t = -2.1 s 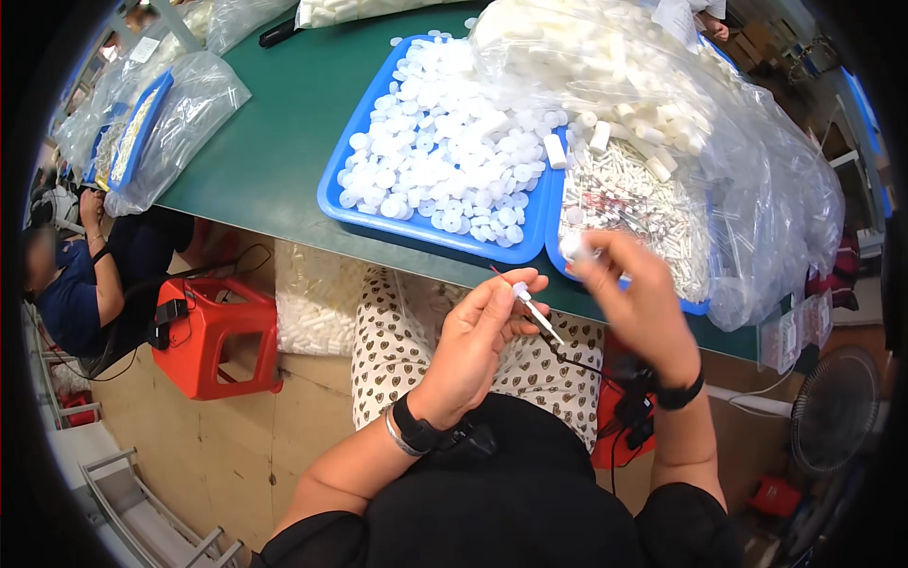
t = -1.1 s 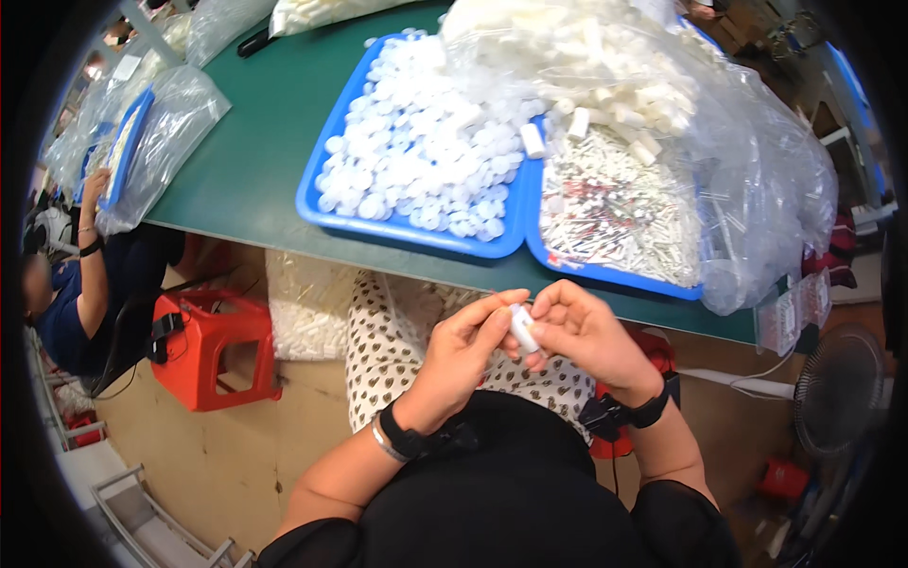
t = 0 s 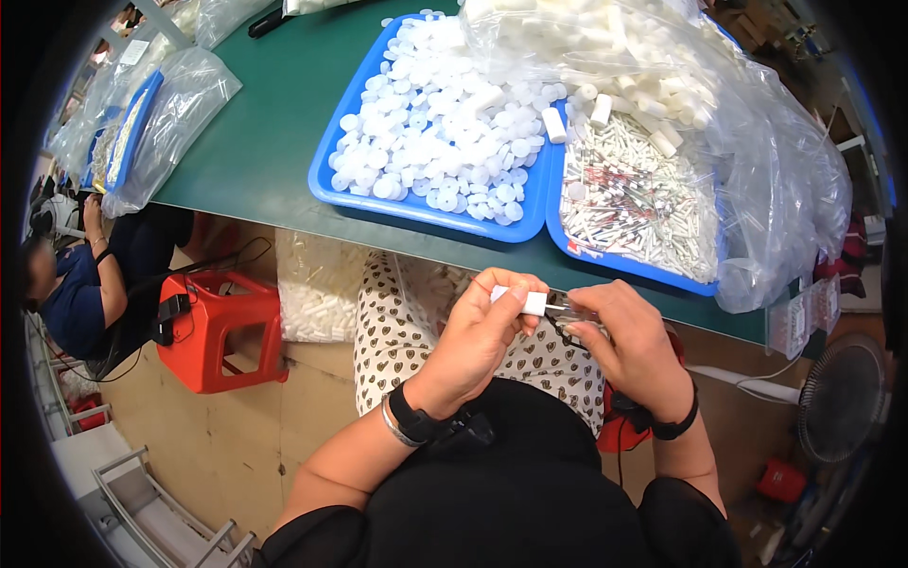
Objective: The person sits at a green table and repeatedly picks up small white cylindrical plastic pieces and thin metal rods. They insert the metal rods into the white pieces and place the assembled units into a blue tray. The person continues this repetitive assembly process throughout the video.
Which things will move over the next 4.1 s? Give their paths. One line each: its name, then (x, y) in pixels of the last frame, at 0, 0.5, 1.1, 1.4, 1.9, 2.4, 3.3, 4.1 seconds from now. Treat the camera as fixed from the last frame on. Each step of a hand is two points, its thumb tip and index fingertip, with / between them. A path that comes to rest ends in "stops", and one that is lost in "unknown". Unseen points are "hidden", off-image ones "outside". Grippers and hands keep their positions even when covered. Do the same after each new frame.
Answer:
white cylindrical plastic housing: (531, 302) (517, 315) (526, 314) (509, 324) (515, 323) (506, 310) (460, 302) hidden
left hand: (518, 284)/(526, 285) (538, 322)/(547, 286) (505, 295)/(540, 274) (493, 299)/(528, 282) (492, 297)/(531, 280) (477, 294)/(522, 282) (435, 278)/(469, 289) (507, 207)/(510, 186)
right hand: (575, 326)/(580, 299) (538, 331)/(539, 312) (521, 325)/(527, 299) (507, 333)/(511, 309) (507, 332)/(510, 311) (510, 315)/(498, 325) (540, 302)/(551, 284) (674, 216)/(678, 211)

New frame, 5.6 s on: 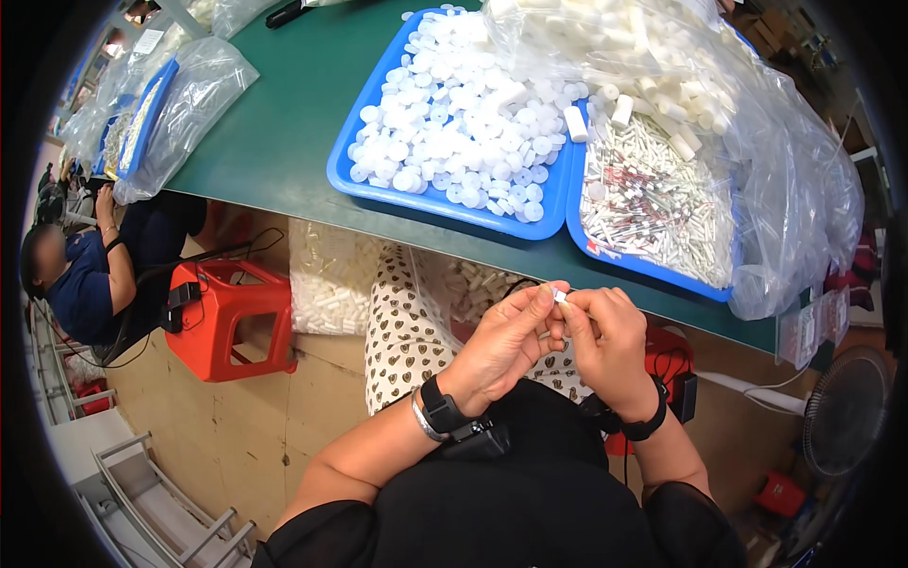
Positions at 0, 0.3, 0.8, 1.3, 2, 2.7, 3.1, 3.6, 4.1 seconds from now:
white cylindrical plastic housing: (575, 124) (575, 124) (575, 124) (575, 124) (575, 124) (598, 164) (568, 271) (561, 284) (554, 312)
round translucent white cap: (555, 291) (550, 297) (543, 289) (527, 262) (542, 272) (540, 262) (548, 273) (535, 273) (545, 291)
thin metal leads with white base: (562, 298) (556, 301) (562, 314) (559, 280) (561, 284) (565, 286) (568, 295) (557, 292) hidden
left hand: (542, 288)/(568, 290) (537, 284)/(557, 288) (527, 276)/(548, 273) (507, 252)/(529, 241) (528, 270)/(545, 255) (521, 260)/(550, 246) (531, 268)/(558, 258) (515, 269)/(544, 262) (532, 284)/(551, 276)
right hand: (568, 306)/(571, 309) (572, 305)/(576, 303) (615, 222)/(619, 222) (593, 301)/(600, 292) (577, 272)/(579, 262) (611, 178)/(604, 164) (581, 283)/(578, 267) (565, 303)/(566, 285) (564, 306)/(570, 302)

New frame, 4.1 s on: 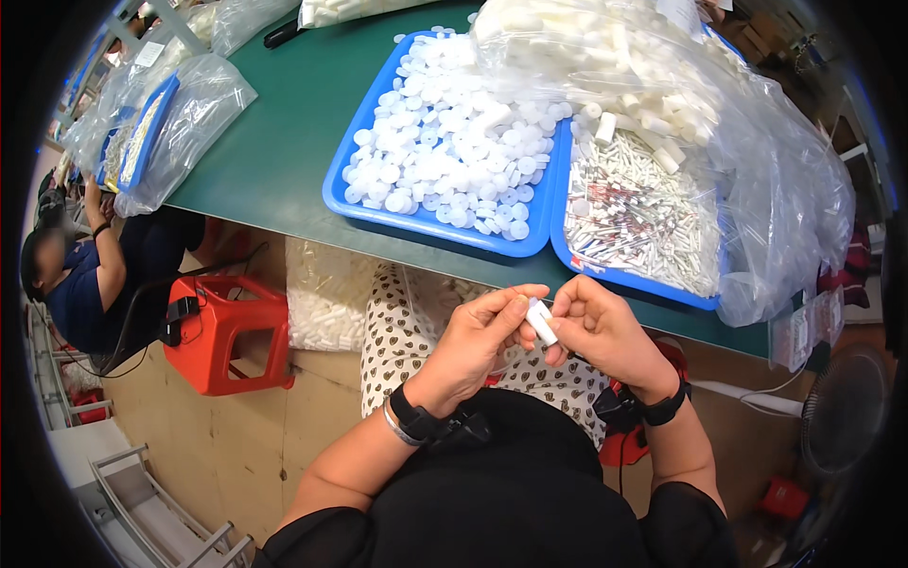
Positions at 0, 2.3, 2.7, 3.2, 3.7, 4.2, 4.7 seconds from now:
white cylindrical plastic housing: (542, 325) (531, 327) (515, 326) (516, 327) (507, 343) (494, 337) hidden
round translucent white cap: (533, 305) (516, 326) hidden hidden hidden hidden hidden
left hand: (520, 298)/(539, 291) (515, 306)/(550, 282) (494, 300)/(536, 292) (489, 301)/(537, 292) (499, 308)/(536, 320) (474, 299)/(512, 311) (506, 298)/(522, 295)
right hand: (552, 319)/(558, 315) (528, 338)/(533, 313) (511, 336)/(517, 314) (511, 337)/(515, 317) (512, 333)/(495, 339) (486, 353)/(494, 330) (638, 247)/(640, 234)

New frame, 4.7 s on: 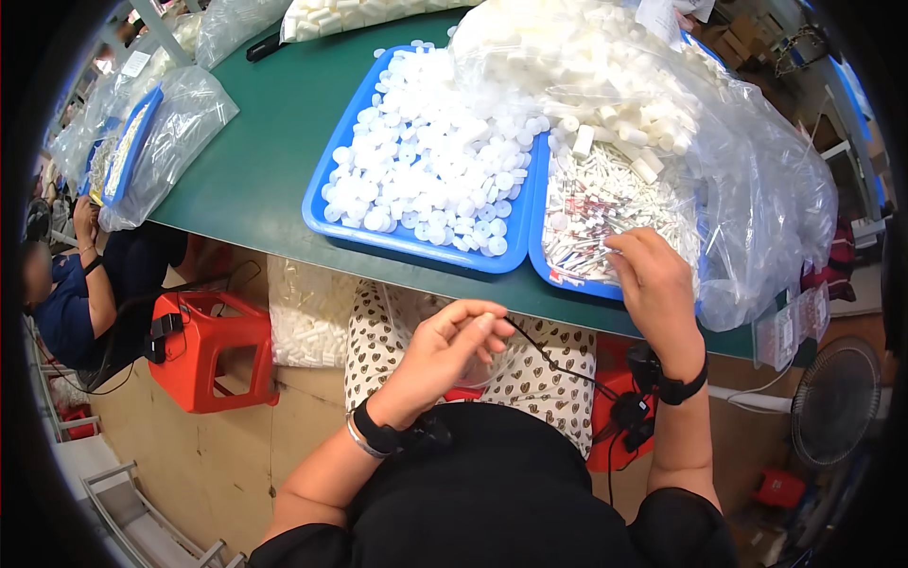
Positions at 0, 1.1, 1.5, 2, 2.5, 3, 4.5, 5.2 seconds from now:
round translucent white cap: hidden hidden (513, 291) (502, 308) (505, 309) (524, 315) (493, 289) (504, 294)
thin metal leads with white base: hidden (619, 199) (552, 299) (539, 314) (534, 320) (530, 321) (522, 298) (524, 300)
left hand: (484, 315)/(500, 311) (499, 223)/(500, 213) (502, 290)/(518, 279) (483, 294)/(516, 302) (489, 302)/(515, 301) (508, 317)/(533, 315) (472, 286)/(494, 279) (491, 298)/(506, 283)
right hand: (614, 259)/(616, 246) (615, 205)/(625, 192) (569, 312)/(578, 305) (558, 323)/(565, 321) (555, 329)/(561, 325) (535, 329)/(540, 327) (561, 310)/(563, 303) (551, 309)/(551, 302)

